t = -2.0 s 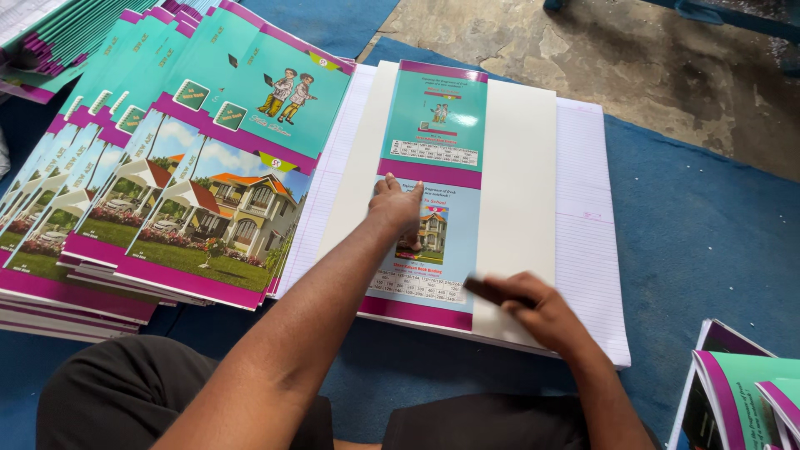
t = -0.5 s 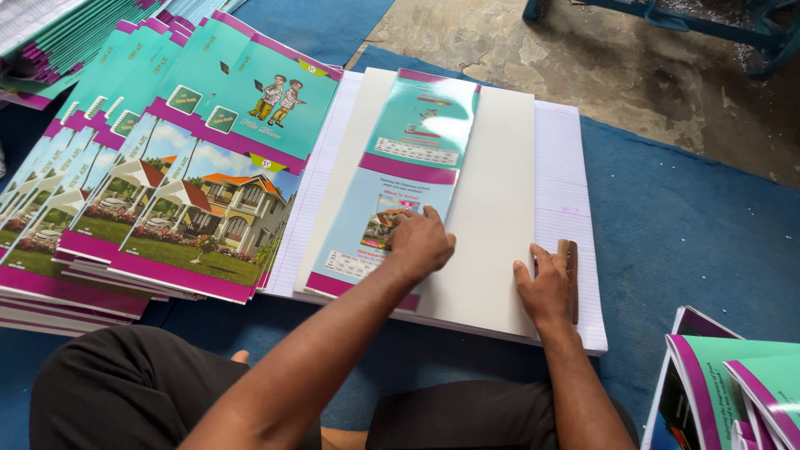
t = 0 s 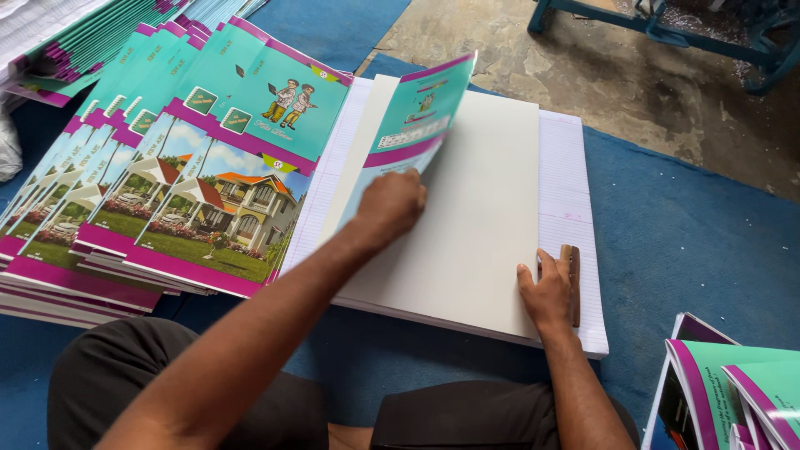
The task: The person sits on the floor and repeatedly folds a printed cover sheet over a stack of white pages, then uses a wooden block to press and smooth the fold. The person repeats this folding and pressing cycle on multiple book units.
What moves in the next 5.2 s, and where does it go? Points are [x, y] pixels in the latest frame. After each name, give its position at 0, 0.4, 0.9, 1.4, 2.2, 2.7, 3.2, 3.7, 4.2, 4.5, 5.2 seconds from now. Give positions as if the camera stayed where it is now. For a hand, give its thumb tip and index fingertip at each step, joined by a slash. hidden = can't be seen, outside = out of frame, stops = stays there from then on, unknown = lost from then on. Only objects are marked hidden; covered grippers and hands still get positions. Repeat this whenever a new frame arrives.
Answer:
printed cover sheet with white reverse: [402, 162] [339, 154] [285, 150] [253, 159] [245, 152] stops
printed cover sheet with white reverse: [450, 206] [450, 206] [450, 206] [450, 206] [450, 206] [450, 206] [435, 192] [441, 188] [456, 191] [467, 192] [478, 195]
left hand: [421, 186]/[409, 191] [325, 142]/[316, 140] [219, 145]/[220, 132] [176, 173]/[185, 150] [255, 191]/[229, 165] [342, 239]/[322, 223] [341, 240]/[321, 226] [339, 204]/[327, 203] [352, 214]/[346, 206] [367, 218]/[359, 214] [373, 219]/[380, 199]
right hand: [522, 268]/[542, 253] [520, 269]/[544, 255] [525, 268]/[544, 261] [565, 280]/[579, 265] [518, 265]/[553, 260] [517, 262]/[550, 250] [528, 258]/[549, 245] [540, 256]/[543, 243] [556, 250]/[564, 233] [572, 239]/[570, 222] [453, 220]/[461, 195]

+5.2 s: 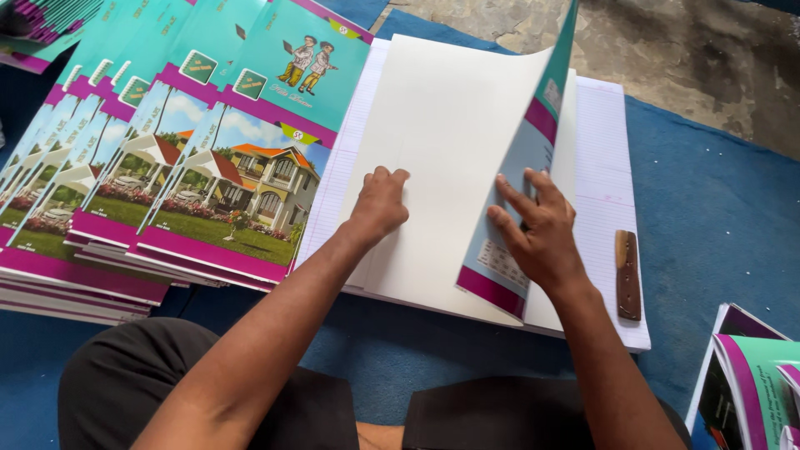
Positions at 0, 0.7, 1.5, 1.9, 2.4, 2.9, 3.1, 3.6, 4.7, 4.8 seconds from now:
printed cover sheet with white reverse: [510, 181] [454, 159] [454, 168] stops
left hand: [394, 205]/[401, 183] [417, 176]/[410, 181] [402, 187]/[381, 180] [390, 188]/[384, 180] [385, 183]/[381, 174] [412, 188]/[414, 183] [423, 202]/[418, 185] [418, 221]/[431, 175] stops
right hand: [491, 212]/[499, 184] [407, 224]/[409, 189] [442, 178]/[472, 137] [435, 180]/[466, 142] [434, 181]/[463, 144] [435, 181]/[461, 145] [436, 184]/[461, 150] [436, 183]/[458, 151] [604, 275]/[630, 273] [604, 280]/[632, 272]

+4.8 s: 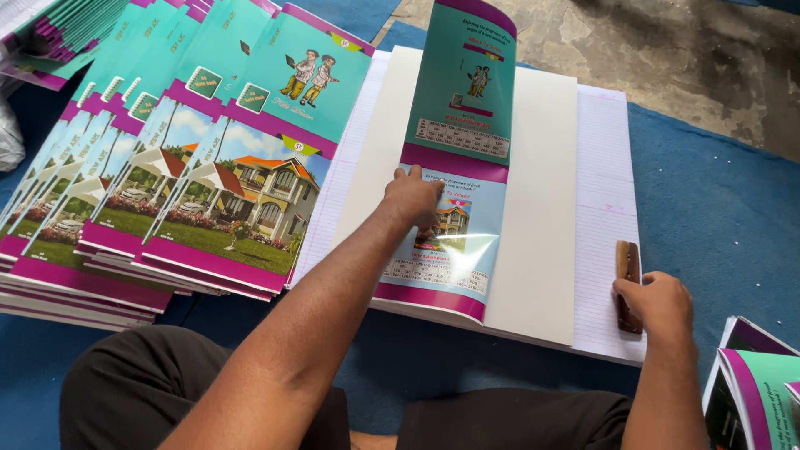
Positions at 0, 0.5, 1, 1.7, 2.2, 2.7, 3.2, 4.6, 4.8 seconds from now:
brown wooden block: [629, 285] [562, 235] [494, 229] [498, 156] [508, 117] [522, 85] [524, 68] [487, 191] [486, 219]
left hand: [423, 231]/[441, 185] [422, 232]/[441, 186] [422, 232]/[442, 188] [422, 228]/[441, 185] [434, 219]/[442, 181] [435, 221]/[443, 179] [427, 219]/[435, 176] [417, 228]/[438, 180] [420, 230]/[439, 181]
right hand: [616, 290]/[645, 282] [565, 246]/[568, 235] [508, 244]/[496, 215] [514, 171]/[506, 146] [521, 133]/[518, 108] [528, 99]/[534, 75] [523, 83]/[533, 61] [499, 203]/[489, 180] [495, 231]/[480, 209]

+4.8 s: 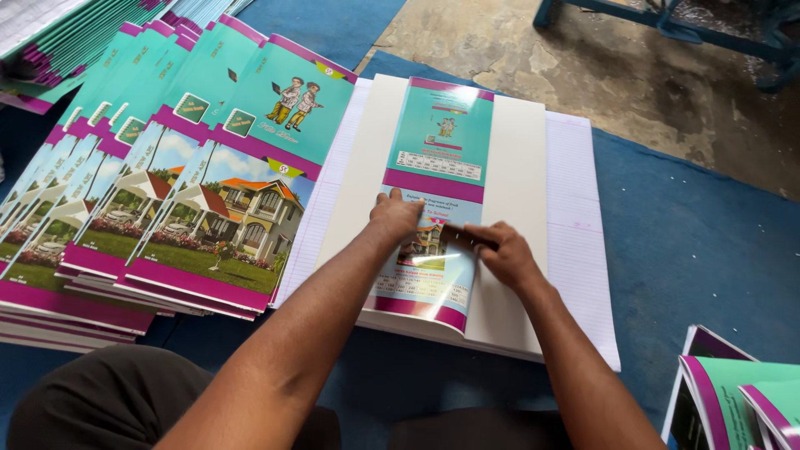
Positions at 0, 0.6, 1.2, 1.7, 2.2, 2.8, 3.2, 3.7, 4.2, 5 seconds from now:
brown wooden block: [470, 238] [467, 309] [467, 333] [554, 281] [594, 288] [593, 303] stops
printed cover sheet with white reverse: [431, 200] [431, 200] [431, 200] [431, 200] [433, 203] [426, 203] [419, 180] [348, 175] [289, 169] [257, 173]
left hand: [408, 249]/[425, 202] [409, 249]/[425, 201] [408, 247]/[423, 198] [423, 240]/[425, 222] [481, 273]/[456, 219] [469, 246]/[456, 252] [430, 210]/[420, 212] [314, 167]/[305, 166] [218, 179]/[222, 163] [226, 212]/[203, 178]
right hand: [479, 249]/[465, 228] [481, 316]/[459, 296] [483, 336]/[456, 318] [558, 285]/[561, 258] [592, 299]/[606, 282] [535, 287]/[557, 277] [533, 287]/[555, 280] [532, 291]/[558, 281] [533, 291]/[561, 281] [523, 288]/[554, 281]

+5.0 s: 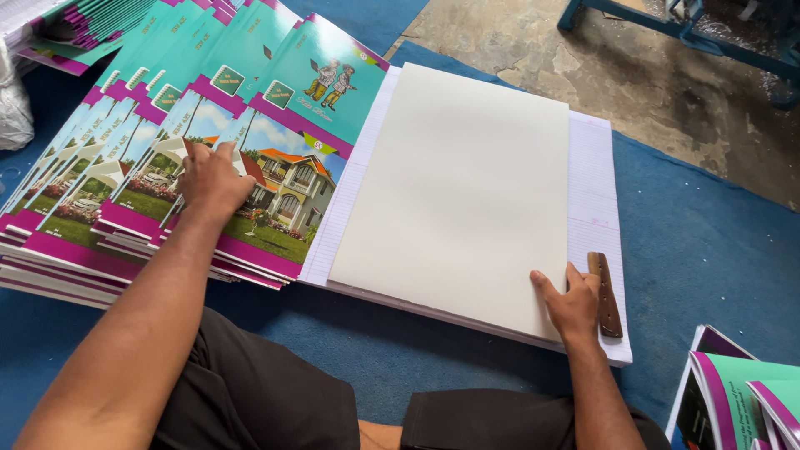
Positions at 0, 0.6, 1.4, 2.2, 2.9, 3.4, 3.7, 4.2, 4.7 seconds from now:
printed cover sheet with white reverse: [460, 196] [462, 190] [483, 195] [488, 191] [480, 169] [465, 168] [465, 175] [461, 180] [459, 184]
left hand: [252, 182]/[231, 146] [330, 195]/[327, 186] [376, 225]/[373, 208] [399, 228]/[404, 211] [413, 189]/[420, 213] [419, 201]/[414, 215] [414, 201]/[407, 207] [406, 205]/[392, 196] [391, 197]/[390, 190]
right hand: [534, 275]/[564, 271] [563, 265]/[568, 254] [590, 269]/[595, 249] [558, 235]/[565, 206] [435, 243]/[443, 208] [463, 181]/[481, 149] [461, 178]/[486, 144] [444, 184]/[471, 151] [441, 186]/[467, 155]

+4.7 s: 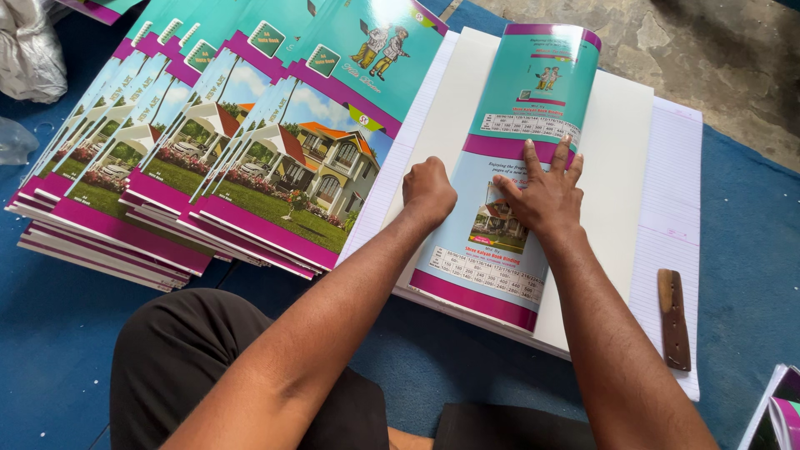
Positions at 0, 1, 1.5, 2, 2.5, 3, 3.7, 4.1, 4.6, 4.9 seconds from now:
brown wooden block: [674, 319] [674, 319] [674, 319] [674, 319] [686, 316] [655, 260] [585, 203] [589, 149] [596, 102] [599, 80]
left hand: [439, 189]/[438, 181] [472, 238]/[483, 183] [471, 239]/[482, 182] [476, 241]/[484, 182] [476, 241]/[504, 184] [476, 240]/[504, 185] [473, 239]/[501, 183] [473, 235]/[499, 185] [486, 219]/[500, 184] [492, 217]/[501, 184]
right hand: [496, 180]/[529, 146] [496, 186]/[521, 154] [496, 187]/[522, 156] [583, 210]/[606, 185] [658, 300]/[681, 290] [633, 266]/[639, 255] [566, 223]/[557, 193] [575, 179]/[569, 154] [584, 144]/[585, 116] [589, 126]/[595, 99]

